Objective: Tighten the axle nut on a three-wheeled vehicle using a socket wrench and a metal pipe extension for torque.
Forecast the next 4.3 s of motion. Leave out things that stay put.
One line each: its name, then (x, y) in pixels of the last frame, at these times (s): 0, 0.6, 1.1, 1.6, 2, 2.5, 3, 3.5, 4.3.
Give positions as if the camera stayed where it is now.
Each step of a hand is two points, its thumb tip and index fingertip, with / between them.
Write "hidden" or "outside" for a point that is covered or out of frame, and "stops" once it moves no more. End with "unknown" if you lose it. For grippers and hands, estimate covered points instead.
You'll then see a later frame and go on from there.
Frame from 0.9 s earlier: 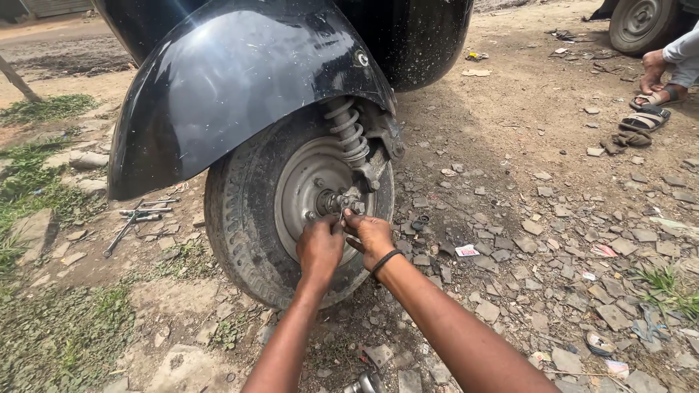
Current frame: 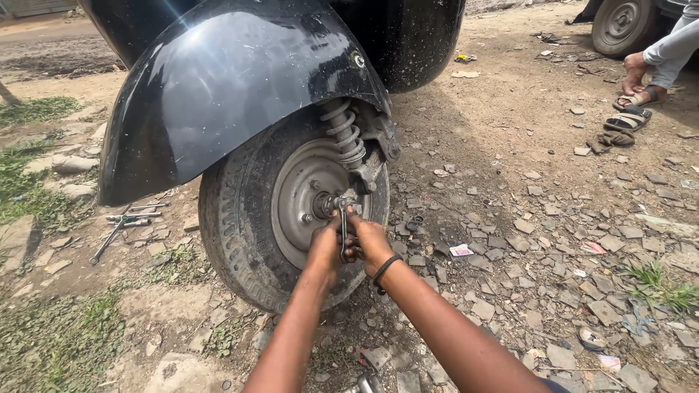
small silver spanner: (343, 231) (355, 217) (352, 221) (359, 215) hidden hidden hidden (354, 205) (344, 204)
left hand: (339, 214)/(350, 226) (352, 210)/(355, 221) (354, 216)/(358, 226) (362, 212)/(364, 221) (352, 207)/(357, 219) (363, 207)/(367, 216) (358, 202)/(362, 211) (355, 204)/(363, 205) (349, 201)/(349, 206)
right hand: (349, 212)/(347, 230) (358, 211)/(346, 218) (367, 210)/(356, 222) (362, 216)/(348, 230) (350, 201)/(336, 212) (359, 196)/(352, 205) (363, 191)/(348, 197) (358, 199)/(357, 212) (351, 198)/(352, 207)

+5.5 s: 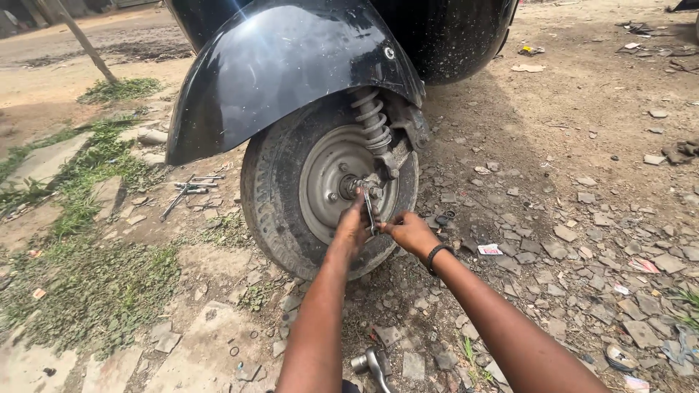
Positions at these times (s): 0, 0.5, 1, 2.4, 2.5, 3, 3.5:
small silver spanner: (369, 212) (376, 194) (396, 206) (362, 196) (365, 196) (354, 201) (428, 290)
left hand: (361, 189)/(375, 205) (366, 178)/(385, 203) (391, 184)/(409, 206) (356, 181)/(367, 203) (358, 183)/(372, 195) (349, 186)/(356, 210) (409, 298)/(409, 299)
right hand: (381, 227)/(393, 228) (396, 213)/(404, 217) (403, 193)/(404, 206) (370, 181)/(382, 186) (371, 182)/(383, 187) (401, 285)/(414, 277) (382, 378)/(379, 360)

